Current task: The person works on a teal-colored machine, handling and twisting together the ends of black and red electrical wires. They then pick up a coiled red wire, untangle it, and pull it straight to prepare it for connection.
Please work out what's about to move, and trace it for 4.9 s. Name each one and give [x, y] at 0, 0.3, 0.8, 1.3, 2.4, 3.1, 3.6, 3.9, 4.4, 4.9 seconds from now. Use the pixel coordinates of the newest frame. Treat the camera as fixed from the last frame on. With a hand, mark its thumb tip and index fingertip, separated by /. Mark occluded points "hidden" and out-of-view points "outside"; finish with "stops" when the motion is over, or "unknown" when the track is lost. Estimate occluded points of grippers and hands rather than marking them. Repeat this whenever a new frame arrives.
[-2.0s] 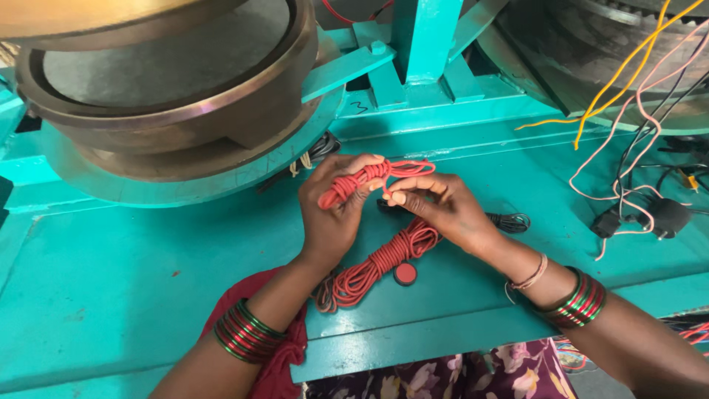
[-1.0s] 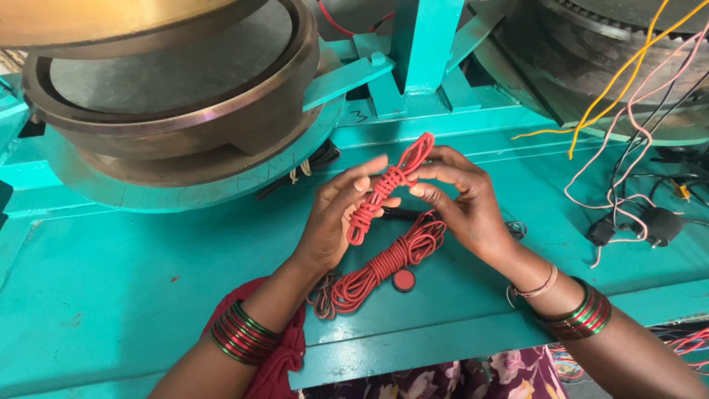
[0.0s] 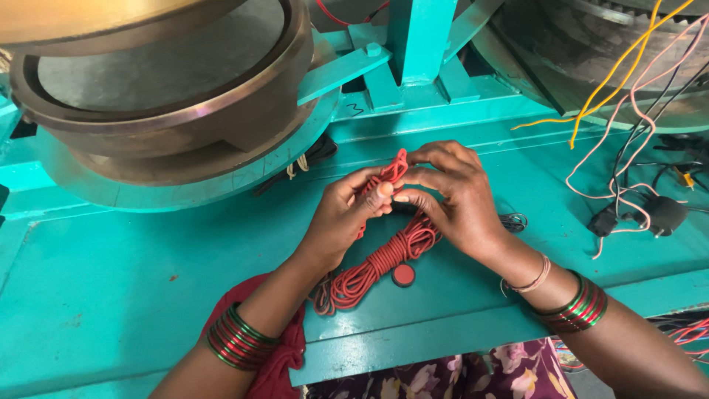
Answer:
small coiled red wire bundle: [383, 183] [371, 178] [370, 182] [357, 177] [364, 188] [385, 192] [380, 189] [380, 186] [365, 177] [366, 185]
left hand: [388, 187]/[399, 175] [380, 182]/[385, 163] [380, 182]/[378, 165] [382, 178]/[360, 165] [382, 191]/[369, 177] [382, 190]/[392, 164] [380, 191]/[390, 176] [385, 194]/[379, 174] [383, 190]/[370, 175] [384, 186]/[373, 190]
right hand: [400, 200]/[400, 181] [391, 198]/[393, 192] [397, 194]/[397, 184] [393, 198]/[391, 191] [410, 184]/[409, 178] [411, 184]/[404, 158] [409, 188]/[406, 178] [405, 198]/[403, 185] stops

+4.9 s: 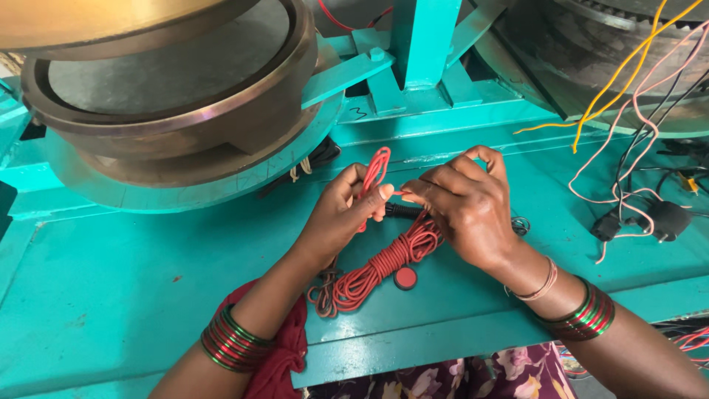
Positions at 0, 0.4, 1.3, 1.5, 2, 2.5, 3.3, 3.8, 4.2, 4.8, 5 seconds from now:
small coiled red wire bundle: [370, 188] [373, 190] [375, 186] [376, 189] [386, 189] [363, 168] [363, 172] [383, 187] [385, 188] [372, 190] [384, 186]
left hand: [388, 190]/[377, 193] [392, 200]/[384, 190] [379, 180]/[387, 186] [372, 175]/[393, 179] [389, 192]/[403, 172] [378, 177]/[374, 163] [384, 182]/[368, 168] [384, 188]/[399, 168] [390, 192]/[397, 183] [381, 186]/[384, 176] [378, 183]/[394, 178]
right hand: [414, 201]/[406, 186] [423, 201]/[408, 186] [424, 196]/[401, 183] [426, 191]/[405, 178] [423, 189]/[408, 173] [413, 202]/[394, 189] [409, 198]/[394, 183] [418, 183]/[413, 171] [409, 196]/[411, 182] [408, 198]/[408, 190] [417, 185]/[415, 178]

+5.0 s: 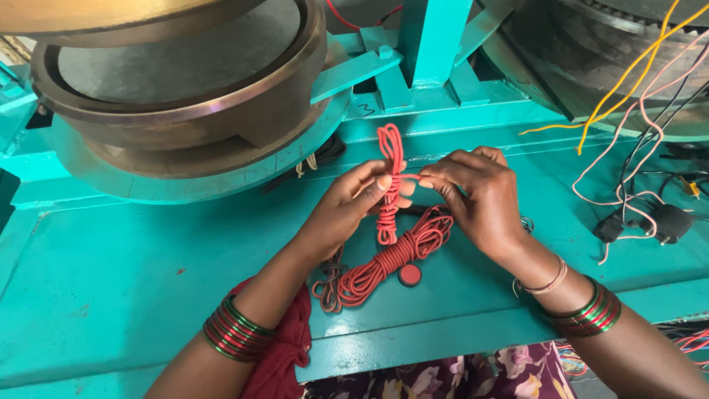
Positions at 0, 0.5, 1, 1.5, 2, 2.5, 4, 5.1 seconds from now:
small coiled red wire bundle: [391, 184] [383, 184] [381, 174] [396, 190] [375, 161] [382, 183] [366, 156] [346, 160]
left hand: [385, 180]/[401, 176] [383, 177]/[395, 179] [389, 184]/[382, 166] [384, 187]/[406, 179] [378, 171]/[377, 159] [371, 171]/[401, 167] [374, 170]/[379, 157] [373, 168]/[360, 155]
right hand: [425, 183]/[422, 176] [427, 197]/[402, 172] [435, 199]/[405, 176] [428, 186]/[415, 173] [429, 196]/[403, 175] [433, 180]/[416, 166] [434, 181]/[419, 167] [419, 204]/[404, 186]

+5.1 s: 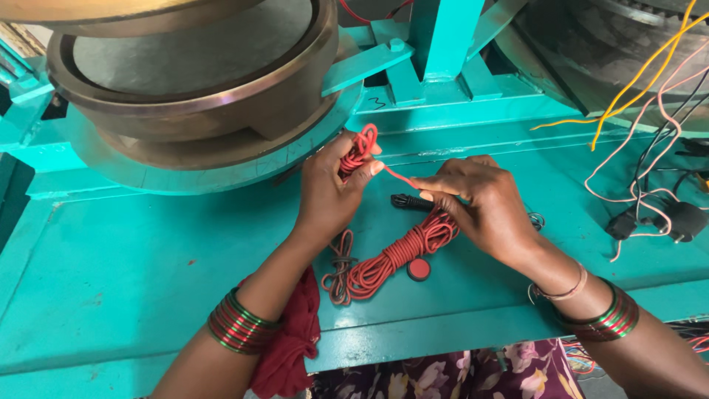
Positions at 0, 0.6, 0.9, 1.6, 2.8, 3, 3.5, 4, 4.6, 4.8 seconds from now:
small coiled red wire bundle: [357, 155] [382, 183] [397, 181] [380, 165] [369, 147] [371, 160] [363, 154] [349, 154] [384, 189] [388, 198]
left hand: [384, 164]/[371, 151] [406, 192]/[399, 179] [397, 178]/[416, 167] [387, 172]/[385, 154] [380, 161]/[373, 154] [382, 167]/[380, 161] [380, 167]/[385, 158] [366, 156]/[371, 148] [405, 197]/[405, 192] [409, 207]/[410, 203]
right hand: [429, 201]/[414, 183] [420, 202]/[413, 185] [441, 181]/[428, 164] [428, 197]/[414, 176] [442, 191]/[422, 173] [448, 186]/[426, 168] [440, 188]/[431, 162] [508, 126]/[511, 102] [488, 138]/[491, 105] [487, 140]/[490, 114]

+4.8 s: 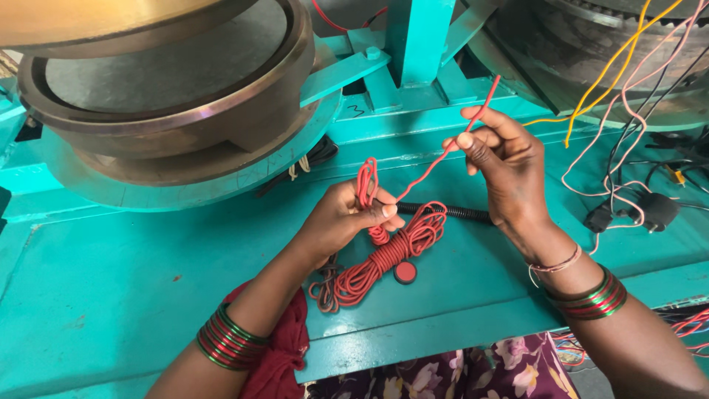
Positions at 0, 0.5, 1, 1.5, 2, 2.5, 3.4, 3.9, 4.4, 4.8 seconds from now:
small coiled red wire bundle: [370, 201] [368, 195] [361, 188] [372, 196] [365, 188] [365, 192] [374, 197] [374, 195] [382, 201] [396, 200]
left hand: [391, 209]/[392, 204] [388, 203]/[389, 198] [381, 194]/[383, 189] [392, 206]/[391, 201] [389, 201]/[388, 195] [387, 203]/[388, 198] [399, 210]/[395, 205] [397, 205]/[398, 195] [390, 209]/[403, 185] [396, 214]/[409, 185]
right hand: [462, 139]/[464, 114] [464, 135]/[467, 124] [502, 111]/[483, 91] [502, 109]/[492, 98] [436, 158]/[427, 136] [437, 159]/[427, 145] [434, 161]/[426, 140] [430, 166]/[418, 151] [437, 163]/[434, 157] [450, 152]/[445, 146]

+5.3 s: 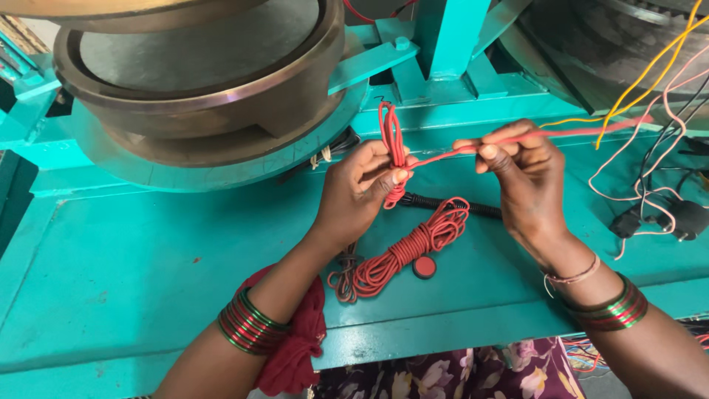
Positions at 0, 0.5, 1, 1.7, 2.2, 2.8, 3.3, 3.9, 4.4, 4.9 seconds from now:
small coiled red wire bundle: [395, 157] [387, 157] [379, 164] [407, 181] [395, 172] [403, 181] [388, 165] [396, 172] [404, 180] [384, 149]
left hand: [404, 171]/[405, 156] [391, 171]/[392, 153] [404, 177]/[391, 168] [415, 193]/[424, 170] [402, 182]/[403, 167] [406, 188]/[410, 176] [391, 168]/[400, 155] [390, 172]/[401, 158] [400, 181]/[409, 163] [386, 162]/[376, 146]
right hand: [482, 147]/[487, 145] [470, 173]/[469, 174] [464, 186]/[465, 187] [486, 146]/[481, 137] [470, 176]/[462, 175] [483, 155]/[479, 150] [472, 172]/[466, 169] [488, 170]/[483, 167] [496, 147]/[491, 145] [471, 194]/[462, 196]

